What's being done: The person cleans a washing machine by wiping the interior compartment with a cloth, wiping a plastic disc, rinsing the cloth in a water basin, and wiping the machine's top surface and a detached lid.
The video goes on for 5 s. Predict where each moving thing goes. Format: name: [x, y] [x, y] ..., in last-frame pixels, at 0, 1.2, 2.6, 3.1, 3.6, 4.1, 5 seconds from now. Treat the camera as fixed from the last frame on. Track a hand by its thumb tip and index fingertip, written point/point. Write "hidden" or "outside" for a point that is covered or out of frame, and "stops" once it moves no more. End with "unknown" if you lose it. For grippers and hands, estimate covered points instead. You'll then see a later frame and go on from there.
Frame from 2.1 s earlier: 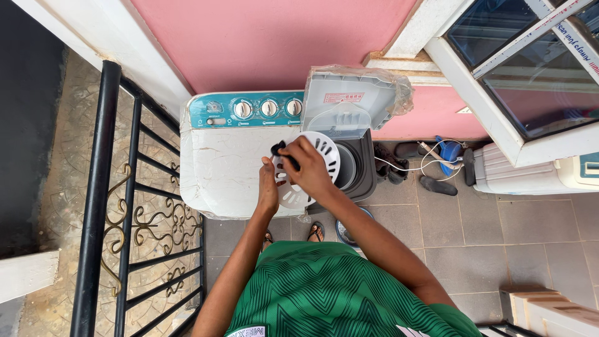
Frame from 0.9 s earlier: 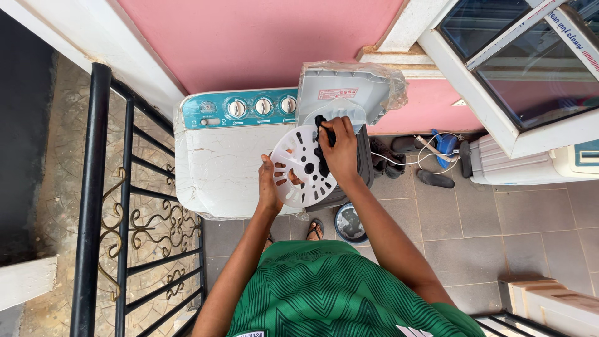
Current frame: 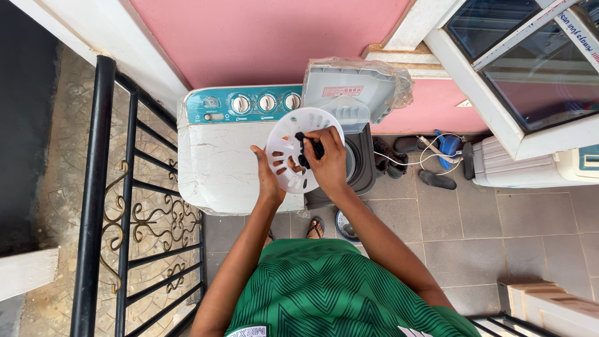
white slotted plastic disc: [304, 150] [300, 145] [303, 154] [305, 162] [286, 151] [293, 150] [298, 137]
black cloth: [310, 150] [322, 138] [338, 130] [285, 146] [313, 142] [306, 151] [298, 165]
left hand: [252, 151]/[283, 144] [251, 136]/[286, 136] [255, 149]/[285, 146] [254, 159]/[279, 153] [231, 150]/[267, 146] [245, 152]/[272, 145] [270, 153]/[288, 139]
right hand: [305, 143]/[308, 136] [316, 136]/[319, 128] [323, 135]/[337, 118] [281, 166]/[278, 153] [315, 152]/[318, 145] [301, 160]/[305, 147] [300, 160]/[298, 146]

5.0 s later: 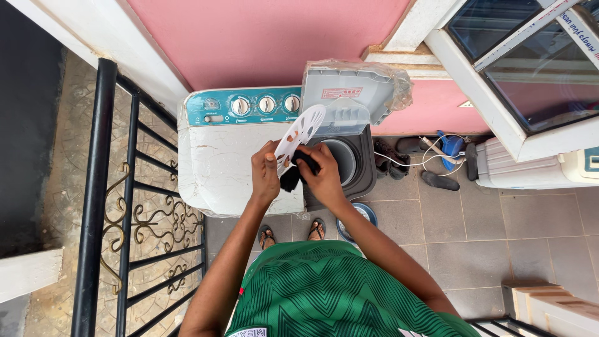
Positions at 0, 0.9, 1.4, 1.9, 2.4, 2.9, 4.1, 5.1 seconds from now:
white slotted plastic disc: [299, 139] [289, 140] [298, 159] [294, 161] [276, 138] [285, 141] [282, 142] [313, 167]
black cloth: [299, 168] [301, 163] [311, 133] [299, 130] [304, 163] [314, 146] [299, 164] [308, 145]
left hand: [270, 155]/[289, 142] [250, 147]/[271, 139] [261, 155]/[290, 149] [255, 162]/[286, 154] [225, 150]/[250, 138] [232, 149]/[260, 141] [233, 140]/[262, 137] [275, 153]/[298, 162]
right hand: [300, 162]/[299, 148] [307, 154]/[302, 141] [302, 136]/[306, 117] [299, 148]/[289, 131] [299, 165]/[304, 151] [309, 151]/[311, 133] [302, 181]/[300, 175] [297, 145]/[299, 134]

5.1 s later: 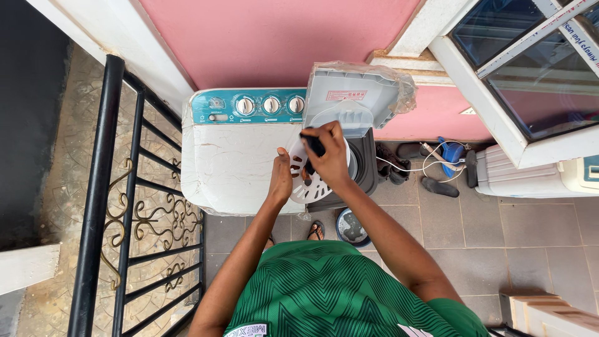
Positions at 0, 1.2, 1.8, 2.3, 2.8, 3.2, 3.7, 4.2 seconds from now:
white slotted plastic disc: [316, 167] [307, 157] [313, 157] [297, 141] [299, 143] [294, 137] [298, 143] [297, 142]
black cloth: [313, 145] [304, 149] [294, 157] [304, 172] [300, 154] [332, 130] [311, 148] [299, 161]
left hand: [280, 152]/[301, 162] [259, 153]/[286, 149] [263, 151]/[292, 145] [247, 137]/[281, 135] [251, 137]/[277, 141] [243, 136]/[272, 129] [250, 135]/[277, 137] [243, 137]/[273, 135]
right hand: [302, 145]/[304, 134] [300, 143]/[300, 132] [292, 158]/[297, 142] [303, 183]/[302, 173] [298, 166]/[298, 154] [326, 132]/[330, 123] [313, 159]/[306, 151] [306, 171]/[298, 161]

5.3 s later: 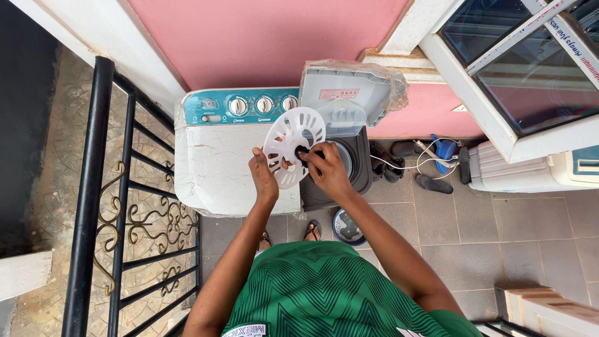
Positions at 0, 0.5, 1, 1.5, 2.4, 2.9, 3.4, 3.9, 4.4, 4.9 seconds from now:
white slotted plastic disc: [294, 147] [302, 154] [298, 149] [288, 136] [304, 151] [299, 154] [280, 134] [296, 136] [303, 140] [311, 140]
black cloth: [306, 154] [325, 135] [323, 134] [317, 173] [278, 156] [322, 138] [302, 166] [333, 158] [335, 170] [311, 129]
left hand: [255, 152]/[276, 147] [262, 148]/[285, 151] [250, 147]/[274, 147] [234, 141]/[260, 136] [254, 148]/[283, 148] [260, 143]/[282, 152] [231, 135]/[257, 139] [243, 138]/[274, 131] [267, 140]/[286, 137] [271, 143]/[294, 138]
right hand: [310, 159]/[305, 151] [322, 133]/[327, 128] [328, 136]/[330, 129] [327, 167]/[324, 163] [282, 169]/[273, 153] [324, 149]/[322, 130] [302, 182]/[297, 170] [325, 155]/[330, 151] [325, 160]/[329, 147] [319, 153]/[309, 126]

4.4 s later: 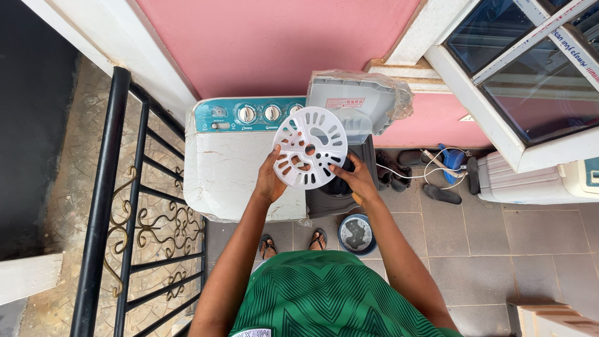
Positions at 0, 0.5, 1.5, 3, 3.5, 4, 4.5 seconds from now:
white slotted plastic disc: [310, 148] [317, 148] [310, 150] [305, 149] [306, 157] [290, 146] [282, 145]
black cloth: [341, 178] [317, 137] [340, 131] [285, 156] [296, 137] [289, 171] [296, 167]
left hand: [275, 147]/[293, 144] [278, 150]/[301, 146] [270, 149]/[294, 145] [255, 144]/[298, 145] [267, 155]/[292, 155] [249, 151]/[277, 137] [242, 151]/[268, 135]
right hand: [331, 168]/[334, 155] [324, 160]/[316, 134] [347, 154]/[332, 128] [301, 184]/[280, 171] [302, 166]/[290, 145] [302, 192]/[287, 186] [308, 189]/[293, 178]

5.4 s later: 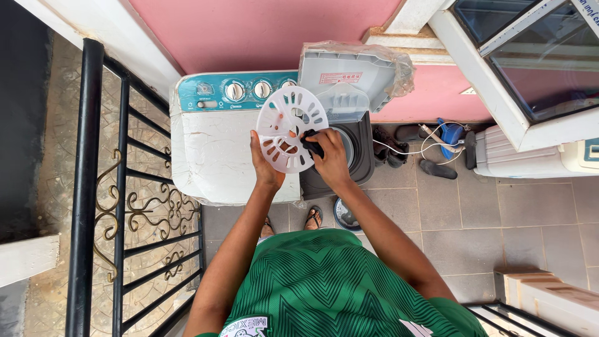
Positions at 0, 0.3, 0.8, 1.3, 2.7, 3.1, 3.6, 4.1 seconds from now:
white slotted plastic disc: [292, 129] [283, 125] [294, 132] [300, 134] [312, 152] [305, 147] [305, 152] [311, 152]
black cloth: [312, 144] [302, 163] [301, 153] [295, 146] [304, 119] [299, 123] [312, 158] [288, 152]
left hand: [250, 135]/[277, 123] [241, 132]/[270, 117] [255, 137]/[281, 125] [265, 141]/[285, 128] [273, 146]/[295, 148] [268, 142]/[291, 141] [271, 148]/[293, 144] [271, 147]/[299, 140]
right hand: [312, 152]/[309, 142] [314, 175]/[303, 164] [304, 161]/[300, 151] [296, 153]/[291, 141] [307, 133]/[297, 113] [306, 146]/[295, 123] [314, 156]/[310, 143] [294, 163]/[287, 152]

